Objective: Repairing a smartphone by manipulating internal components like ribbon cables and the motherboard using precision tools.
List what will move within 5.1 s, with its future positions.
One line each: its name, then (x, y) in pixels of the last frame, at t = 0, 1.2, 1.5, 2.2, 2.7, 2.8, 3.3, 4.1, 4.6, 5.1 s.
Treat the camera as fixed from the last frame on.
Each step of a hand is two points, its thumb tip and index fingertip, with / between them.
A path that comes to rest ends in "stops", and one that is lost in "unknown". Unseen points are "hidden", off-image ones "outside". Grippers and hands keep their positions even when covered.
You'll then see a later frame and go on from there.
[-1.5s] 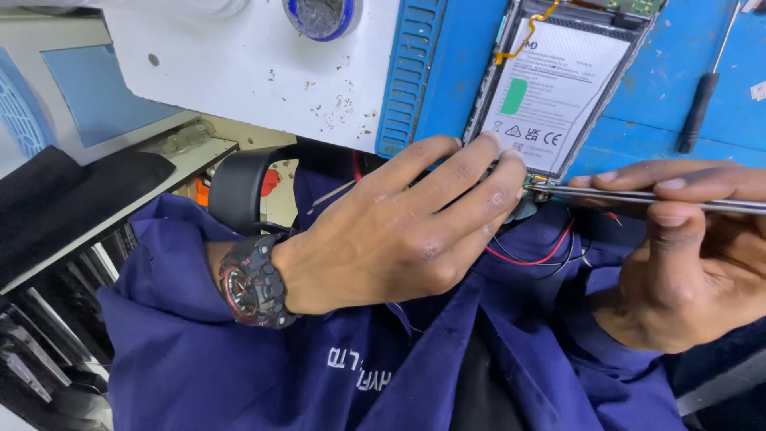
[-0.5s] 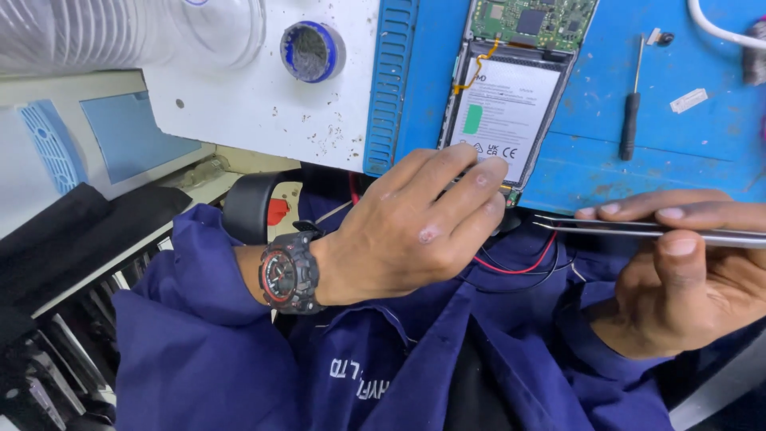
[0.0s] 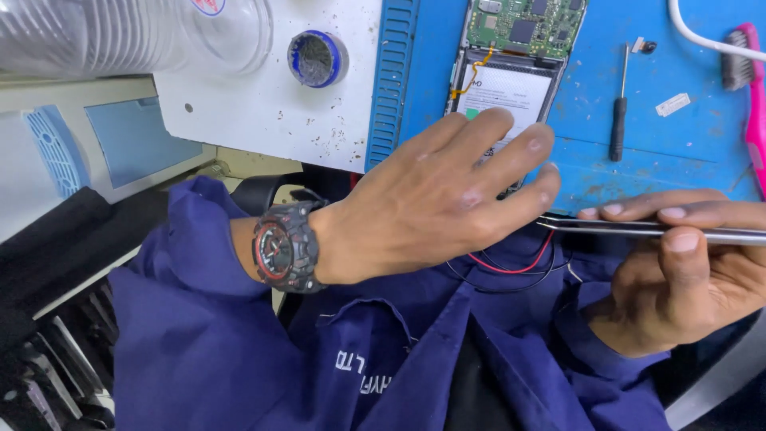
opened smartphone with exposed battery and green circuit board: (510, 84) (474, 82) (482, 81) (486, 81) (482, 75) (473, 77) (468, 82) (473, 89) stops
curved metal tweezers: (670, 231) (618, 285) (611, 262) (601, 307) (673, 250) (653, 241) (656, 268) (563, 270) (567, 273) (558, 248)
left hand: (513, 157)/(532, 169) (469, 154)/(448, 201) (461, 155)/(449, 194) (468, 156)/(448, 196) (464, 178)/(441, 205) (457, 163)/(433, 207) (440, 182)/(430, 215) (455, 163)/(426, 211) (462, 160)/(426, 213) (451, 176)/(423, 226)
right hand: (682, 220)/(680, 221) (584, 274)/(614, 268) (577, 237)/(601, 243) (536, 272)/(568, 269) (662, 236)/(673, 231) (666, 252)/(672, 228) (605, 353)/(592, 233) (520, 256)/(551, 232) (519, 264)/(553, 231) (520, 250)/(541, 220)

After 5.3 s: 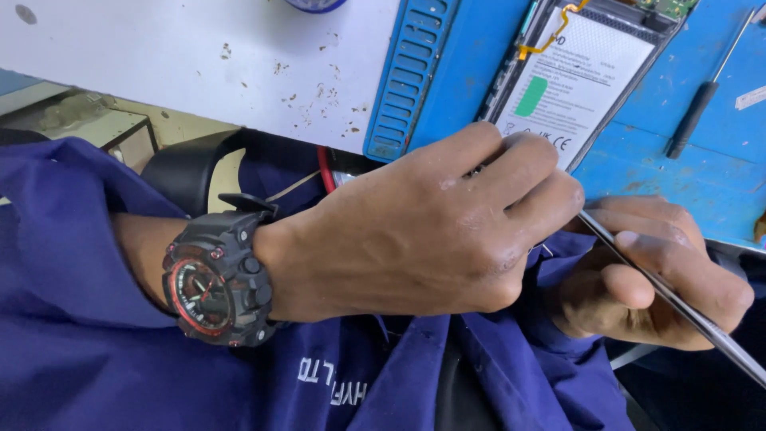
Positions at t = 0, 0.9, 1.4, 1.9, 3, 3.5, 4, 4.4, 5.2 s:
opened smartphone with exposed battery and green circuit board: (588, 46) (583, 47) (583, 39) (593, 39) (596, 37) (602, 35) (602, 34) (574, 27) (567, 22)
curved metal tweezers: (676, 299) (674, 278) (676, 277) (681, 259) (642, 332) (676, 256) (607, 284) (601, 242) (600, 224)
left hand: (526, 182)/(476, 230) (538, 177)/(489, 200) (530, 182)/(479, 206) (522, 203)/(507, 199) (522, 203)/(496, 197) (543, 199)/(492, 204) (561, 191)/(529, 179) (580, 179)/(568, 160) (590, 167)/(588, 157)
right hand: (611, 299)/(638, 254) (627, 268)/(638, 240) (621, 257)/(638, 234) (653, 255)/(650, 229) (590, 263)/(612, 243) (649, 243)/(638, 223) (570, 273)/(587, 232) (582, 277)/(595, 232) (598, 255)/(598, 232)

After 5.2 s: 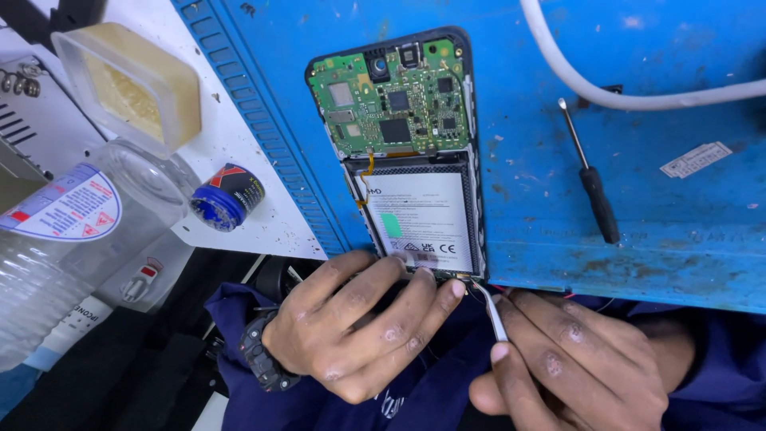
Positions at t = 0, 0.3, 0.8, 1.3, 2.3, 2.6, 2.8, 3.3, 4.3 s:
opened smartphone with exposed battery and green circuit board: (409, 171) (405, 169) (412, 171) (415, 169) (412, 167) (416, 167) (416, 170) (397, 217) (358, 265)
curved metal tweezers: (503, 345) (503, 351) (506, 351) (504, 353) (607, 386) (602, 391) (588, 401) outside outside
left hand: (446, 304)/(459, 287) (445, 312)/(463, 292) (462, 312)/(471, 293) (453, 309)/(466, 289) (464, 301)/(470, 292) (462, 305)/(467, 298) (461, 312)/(466, 301) (446, 311)/(442, 312) (369, 322)/(375, 329)
right hand: (472, 386)/(506, 352) (464, 391)/(500, 358) (446, 409)/(496, 360) (464, 386)/(499, 361) (539, 358)/(512, 315) (539, 362)/(507, 315) (531, 368)/(506, 320) outside/(557, 389) (617, 390)/(648, 386)

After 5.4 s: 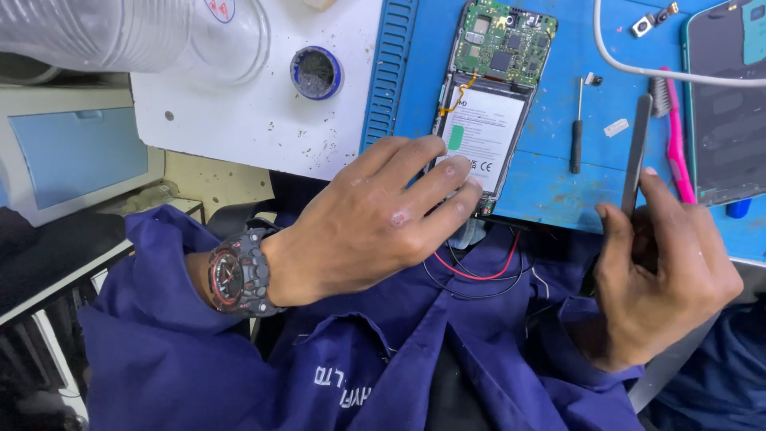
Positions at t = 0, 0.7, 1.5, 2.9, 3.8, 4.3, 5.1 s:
opened smartphone with exposed battery and green circuit board: (491, 105) (499, 105) (500, 106) (500, 107) (518, 116) (515, 116) (510, 123)
curved metal tweezers: (630, 192) (639, 143) stops
left hand: (451, 182)/(461, 184) (459, 177)/(468, 177) (456, 173)/(462, 175) (478, 200)/(495, 187) (496, 213)/(502, 214) (489, 203)/(487, 220) (483, 217)/(486, 226)
right hand: (600, 197)/(644, 174) (578, 203)/(596, 198) (528, 217)/(543, 202) (502, 215)/(525, 216) (549, 224)/(579, 223) (539, 219)/(540, 216) (543, 234)/(554, 205)

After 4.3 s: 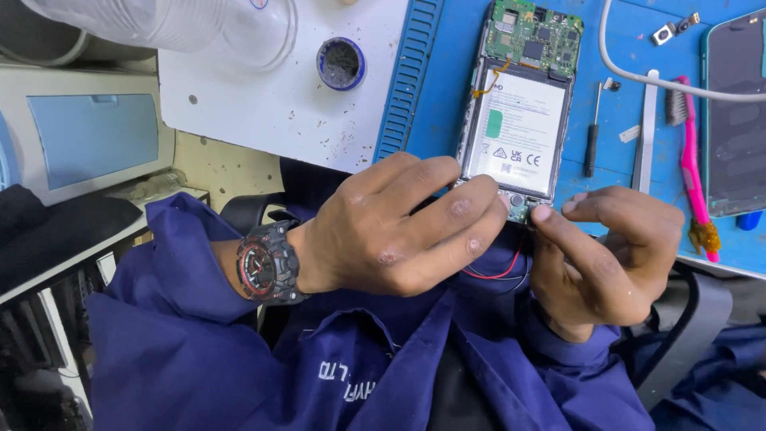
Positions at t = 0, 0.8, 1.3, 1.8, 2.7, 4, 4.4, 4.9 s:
opened smartphone with exposed battery and green circuit board: (522, 108) (517, 114) (518, 114) (516, 112) (516, 108) (512, 118) stops
left hand: (493, 188)/(490, 206) (486, 201)/(489, 212) (497, 204)/(487, 212) (492, 198)/(474, 217) (488, 203)/(475, 206) (472, 196)/(474, 199) (470, 193)/(473, 198) (447, 204)/(467, 204)
right hand: (540, 211)/(541, 209) (544, 226)/(555, 199) (559, 204)/(552, 199) (593, 207)/(557, 215) (522, 228)/(554, 213) (520, 238)/(543, 240) (507, 242)/(536, 242) (527, 231)/(539, 236)

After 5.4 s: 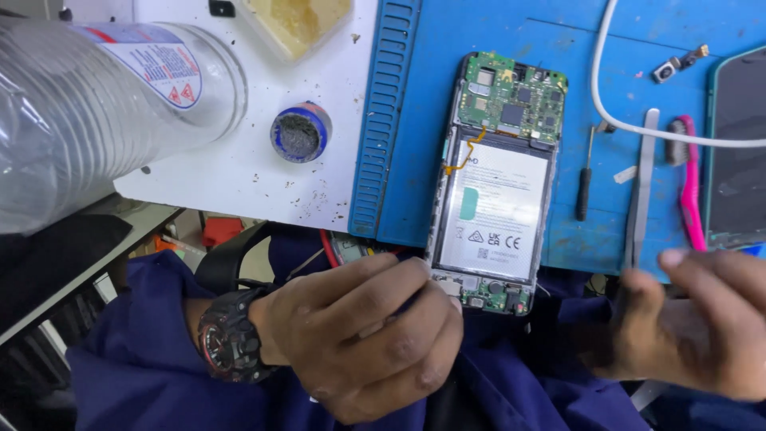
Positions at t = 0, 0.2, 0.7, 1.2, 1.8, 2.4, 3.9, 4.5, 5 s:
opened smartphone with exposed battery and green circuit board: (499, 180) (497, 183) (498, 214) (490, 239) (500, 221) (517, 208) (492, 230) stops
curved metal tweezers: (640, 194) (640, 194) (668, 222) (685, 409) (601, 408) (596, 402) (579, 422) (587, 412) (581, 418)
left hand: (450, 332)/(450, 324) (474, 320)/(467, 308) (465, 323)/(466, 310) (461, 323)/(461, 321) (480, 325)/(479, 315) (510, 327)/(501, 317) (499, 364)/(507, 354) (503, 367)/(513, 354) (508, 367)/(511, 354)
right hand: (630, 277)/(674, 253) (626, 210)/(667, 201) (662, 226)/(677, 218) (659, 407)/(690, 377) (653, 429)/(592, 355) (626, 421)/(579, 344) outside/(568, 347) (614, 413)/(566, 335) outside/(570, 350)

